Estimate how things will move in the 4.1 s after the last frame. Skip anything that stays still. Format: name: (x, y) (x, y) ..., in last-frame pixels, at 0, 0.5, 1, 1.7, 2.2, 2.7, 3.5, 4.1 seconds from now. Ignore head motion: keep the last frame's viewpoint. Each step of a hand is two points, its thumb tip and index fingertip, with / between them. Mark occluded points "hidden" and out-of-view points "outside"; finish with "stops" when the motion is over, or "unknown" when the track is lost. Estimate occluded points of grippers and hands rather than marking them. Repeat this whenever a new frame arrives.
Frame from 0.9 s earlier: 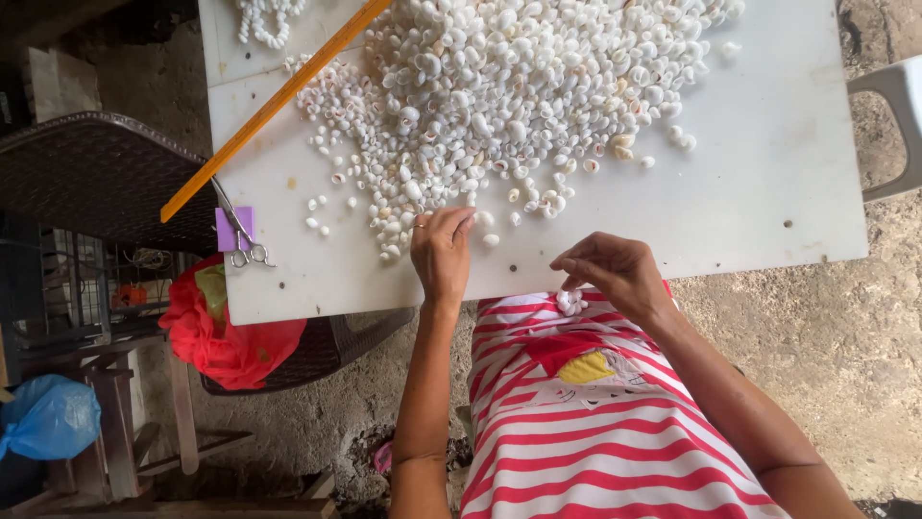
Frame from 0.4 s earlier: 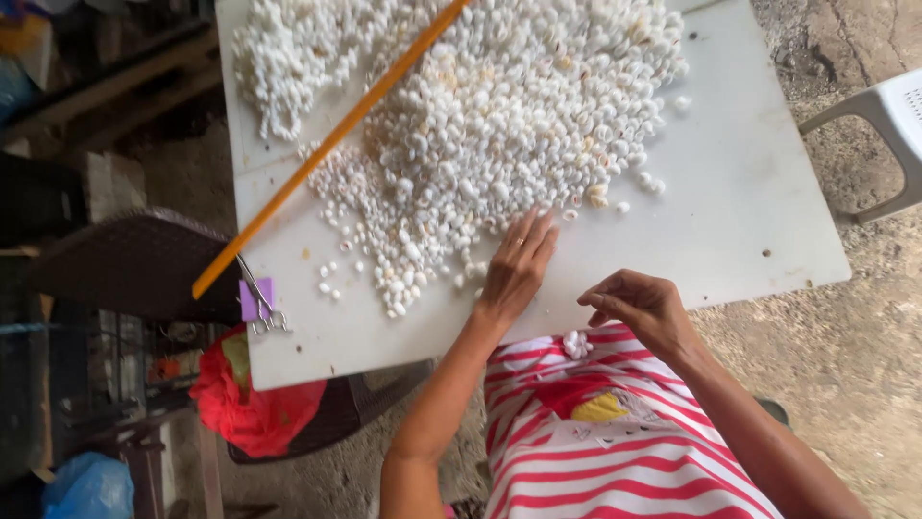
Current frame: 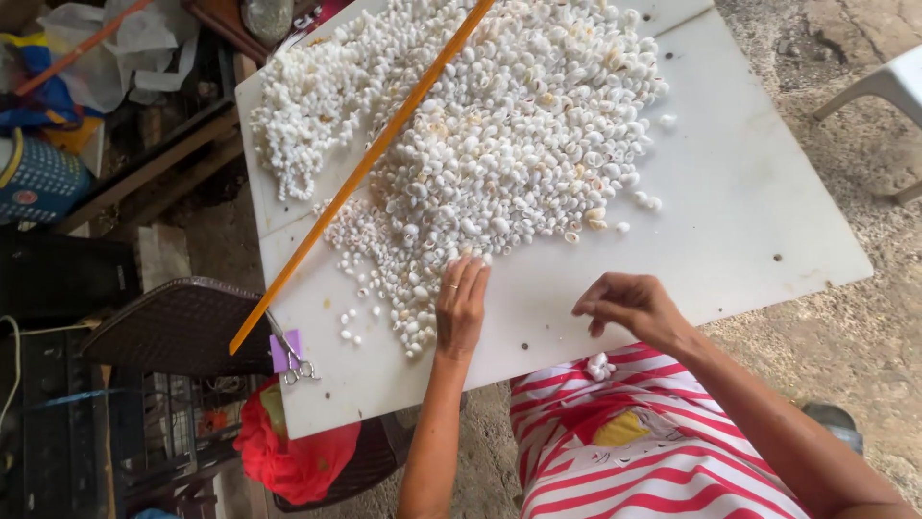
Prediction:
small strung cluster of white shells: (599, 368) (561, 374) (568, 380) (561, 381) (567, 373) stops
handful of loose white shells: hidden hidden hidden (506, 232) (537, 282) (517, 294) stops
left hand: (488, 274)/(488, 268) (488, 239)/(480, 233) (470, 126)/(438, 114) (535, 219)/(527, 236) (574, 316)/(538, 262) (524, 318)/(502, 288) (543, 315)/(532, 310) (525, 325)/(531, 312)
right hand: (583, 308)/(579, 311) (562, 364)/(556, 362) (577, 341)/(575, 341) (585, 341)/(588, 342) (599, 322)/(602, 322) (583, 337)/(584, 336) (586, 365)/(582, 364) (564, 361)/(557, 359)

